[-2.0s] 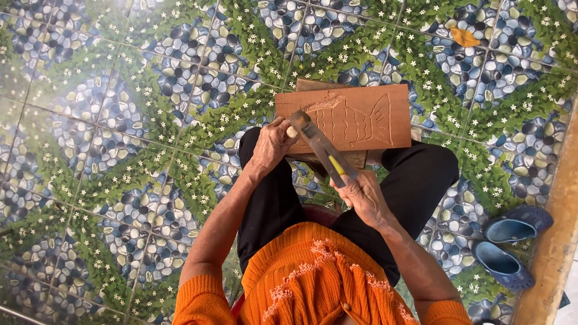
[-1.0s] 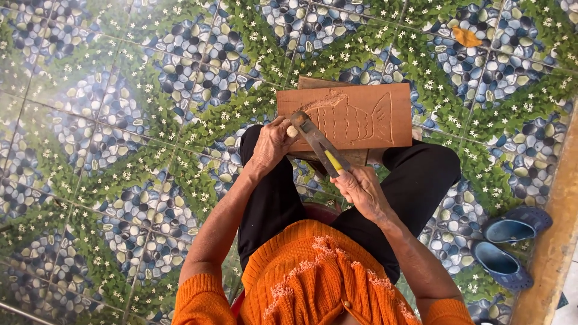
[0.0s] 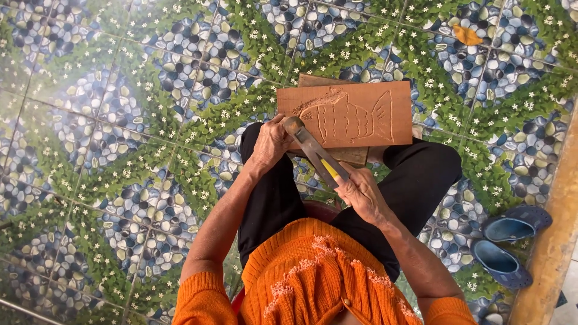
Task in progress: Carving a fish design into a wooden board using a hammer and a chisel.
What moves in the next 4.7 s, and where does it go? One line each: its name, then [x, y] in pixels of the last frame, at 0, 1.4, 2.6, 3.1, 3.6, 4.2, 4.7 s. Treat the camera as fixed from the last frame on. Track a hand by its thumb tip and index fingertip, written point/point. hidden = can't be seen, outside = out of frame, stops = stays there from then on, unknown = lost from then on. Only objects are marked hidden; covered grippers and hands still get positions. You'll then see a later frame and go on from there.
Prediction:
claw hammer with yellow and black handle: [327, 166] [325, 160] [351, 159] [425, 176] [427, 181] [427, 182] [423, 179]
chisel with wooden handle: hidden hidden [279, 133] [248, 114] [272, 105] [276, 92] [267, 108]
left hand: [294, 133]/[286, 133] [294, 133]/[294, 124] [289, 140]/[281, 137] [252, 118]/[248, 122] [278, 112]/[272, 103] [285, 99]/[279, 87] [278, 116]/[272, 108]
right hand: [332, 174]/[339, 194] [334, 170]/[331, 188] [360, 171]/[350, 184] [410, 185]/[410, 187] stops

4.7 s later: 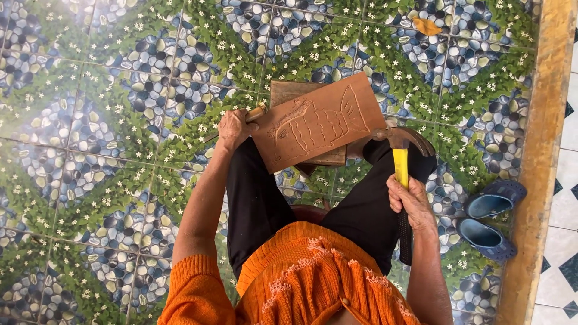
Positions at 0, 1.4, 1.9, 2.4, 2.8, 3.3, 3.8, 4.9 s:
claw hammer with yellow and black handle: [401, 172] [395, 163] [393, 160] [396, 161] [402, 160] [384, 164] [376, 169] [372, 169]
chisel with wooden handle: [242, 120] hidden hidden hidden [229, 198] [244, 153] [260, 143] [261, 149]
right hand: [389, 179]/[389, 184] [382, 169]/[381, 175] [378, 166]/[380, 175] [382, 168]/[383, 174] [397, 165]/[388, 165] [383, 166]/[372, 166] [382, 168]/[366, 170] [378, 170]/[363, 171]

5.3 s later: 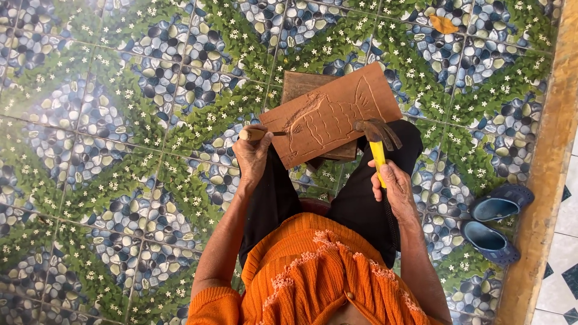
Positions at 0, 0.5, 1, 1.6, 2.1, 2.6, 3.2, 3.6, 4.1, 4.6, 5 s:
chisel with wooden handle: [259, 134] [269, 132] [291, 118] [280, 115] [245, 107] [242, 111] [263, 107] [307, 108] [320, 112] [322, 113] [325, 116]
left hand: [269, 132]/[264, 131] [283, 132]/[277, 130] [301, 126]/[289, 121] [293, 123]/[282, 118] [245, 104]/[240, 99] [235, 109]/[237, 103] [269, 111]/[263, 99] [311, 123]/[304, 107] [314, 127]/[314, 110] [315, 128]/[318, 108] [317, 129]/[323, 110]

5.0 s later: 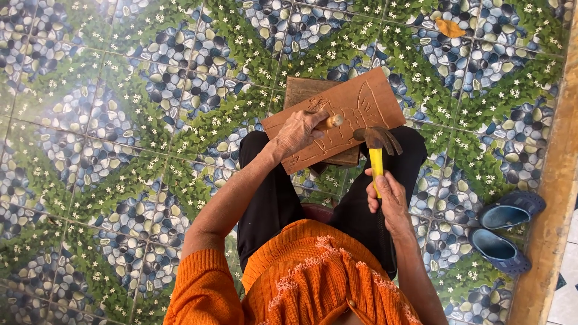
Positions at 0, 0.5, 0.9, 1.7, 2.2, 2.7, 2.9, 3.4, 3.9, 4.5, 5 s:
claw hammer with yellow and black handle: [377, 170] [367, 167] [369, 164] [451, 164] [395, 161] [402, 127] [399, 123] [404, 126] [431, 131] [408, 161] [409, 163]
chisel with wooden handle: [329, 122] [327, 128] [326, 128] [337, 129] [338, 128] [336, 127] [334, 126] [333, 122] [364, 122] stops
wooden board with fish carving: [332, 120] [332, 120] [332, 120] [332, 120] [332, 120] [332, 120] [332, 121] [333, 118] [356, 119] stops
left hand: [320, 135]/[327, 117] [324, 139]/[333, 121] [329, 139]/[333, 123] [339, 128]/[339, 129] [339, 127]/[340, 129] [336, 126]/[337, 130] [334, 126]/[337, 129] [332, 122]/[336, 125] [365, 123]/[364, 127] stops
right hand: [381, 176]/[369, 173] [374, 176]/[360, 168] [373, 170]/[356, 167] [454, 175]/[425, 156] [401, 168]/[381, 164] [388, 125]/[393, 126] [387, 117]/[399, 120] [391, 121]/[403, 121] [420, 125]/[431, 127] [406, 164]/[393, 161] [409, 169]/[397, 168]

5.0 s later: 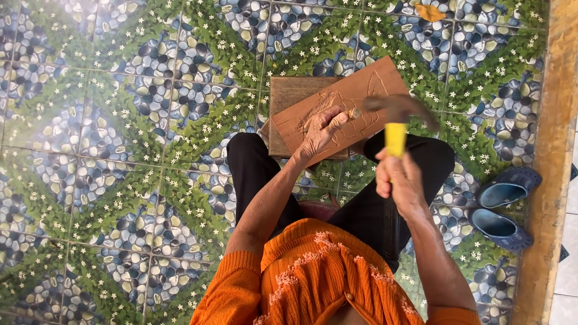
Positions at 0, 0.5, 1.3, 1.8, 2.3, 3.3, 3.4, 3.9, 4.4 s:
claw hammer with yellow and black handle: [395, 147] [410, 151] [319, 170] [257, 159] [262, 163] [201, 201] [215, 203] [224, 211] [223, 214]
chisel with wooden handle: [347, 116] [340, 109] hidden hidden hidden [159, 145] [181, 147] [197, 158] [201, 171]
wooden board with fish carving: [341, 111] [341, 111] [341, 111] [342, 112] [351, 96] [336, 206] stops
small square wooden stool: [308, 116] [308, 116] [308, 116] [308, 116] [308, 116] [308, 116] [308, 116] [298, 113] [310, 64]
left hand: [347, 114]/[348, 120] [343, 107]/[346, 113] [315, 142]/[308, 146] [239, 131]/[241, 140] [251, 136]/[248, 142] [204, 154]/[197, 156] [222, 159]/[213, 162] [232, 174]/[228, 177] [234, 184]/[226, 185]
right hand: [395, 154]/[383, 154] [406, 158]/[395, 153] [326, 186]/[327, 164] [381, 110]/[377, 116] [409, 80]/[399, 84] [297, 141]/[299, 140] [333, 97]/[339, 94] [321, 80]/[327, 97] [375, 28]/[351, 44]

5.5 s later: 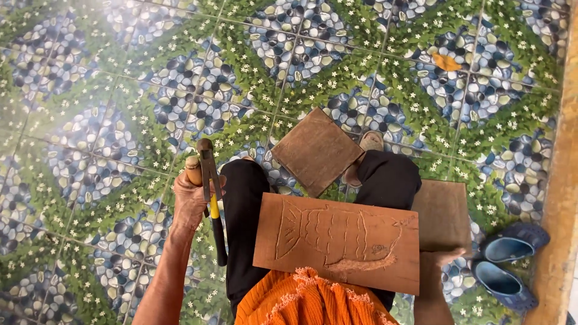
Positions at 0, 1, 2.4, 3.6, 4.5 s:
claw hammer with yellow and black handle: [213, 200] [191, 205] [166, 231] [157, 221] [244, 152]
chisel with wooden handle: [193, 172] [167, 185] [131, 217] [114, 217] [220, 150]
wooden board with fish carving: [338, 242] [340, 243] [338, 162] [328, 154] [313, 154]
small square wooden stool: [435, 216] [429, 228] hidden hidden hidden
left hand: [223, 179]/[214, 181] [201, 187]/[188, 185] [168, 211]/[155, 214] [157, 201]/[146, 209] [267, 141]/[253, 135]
right hand: [464, 247]/[446, 233] [332, 201]/[344, 210] [356, 146]/[359, 155] [349, 138]/[350, 144] [314, 191]/[308, 149]

